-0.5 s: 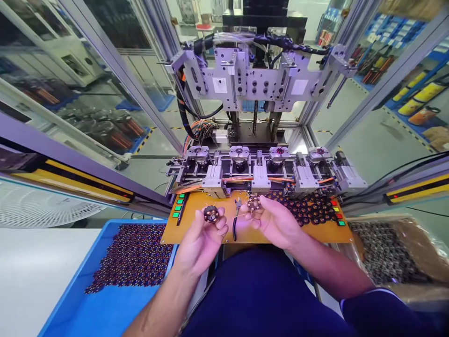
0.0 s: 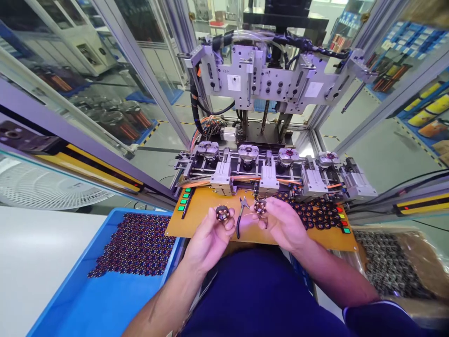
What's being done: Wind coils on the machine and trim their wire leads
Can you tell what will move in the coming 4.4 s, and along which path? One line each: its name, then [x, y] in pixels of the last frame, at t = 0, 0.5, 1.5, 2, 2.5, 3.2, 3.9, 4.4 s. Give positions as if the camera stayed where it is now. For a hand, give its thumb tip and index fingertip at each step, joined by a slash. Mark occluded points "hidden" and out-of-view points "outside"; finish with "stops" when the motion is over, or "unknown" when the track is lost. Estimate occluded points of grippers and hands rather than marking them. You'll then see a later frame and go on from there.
copper-wound stator: [222, 214] [205, 213] [208, 211] stops
copper-wound stator: [260, 207] [218, 212] stops
copper-wound stator: [289, 154] [289, 154] [291, 153] [291, 153] [296, 147] [192, 232] [203, 222] [211, 214]
copper-wound stator: [330, 156] [330, 156] [330, 157] [335, 152] [320, 200] [259, 209] [216, 216] [216, 216]
black unwound stator core: hidden hidden hidden hidden hidden hidden [275, 223] [259, 224]
left hand: [212, 205]/[226, 216] [212, 213]/[208, 211] [290, 158]/[289, 157] [290, 158]/[289, 158] [301, 156]/[297, 152] [198, 227]/[198, 231] [221, 222]/[209, 202] [240, 230]/[242, 214]
right hand: [264, 206]/[255, 211] [214, 220]/[215, 216] [327, 160]/[329, 157] [331, 156]/[334, 155] [318, 204]/[311, 208] [218, 228]/[217, 231] [269, 233]/[267, 226] [261, 228]/[257, 226]

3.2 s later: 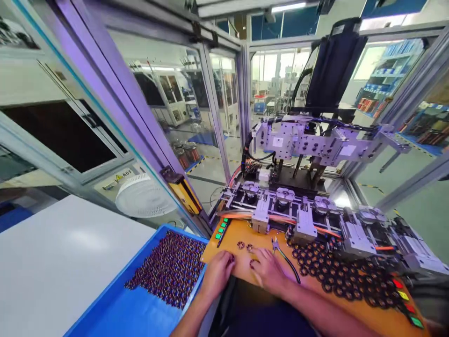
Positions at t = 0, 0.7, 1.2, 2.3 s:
copper-wound stator: [230, 261] [243, 252] [252, 246] hidden
copper-wound stator: [296, 251] [251, 250] stops
black unwound stator core: hidden [312, 275] [296, 269] [250, 178]
left hand: [234, 258]/[233, 263] [253, 259]/[246, 235] [278, 270]/[278, 253] [253, 246]/[251, 235]
right hand: [252, 264]/[251, 267] [304, 286]/[302, 275] [299, 274]/[294, 271] [246, 183]/[247, 181]

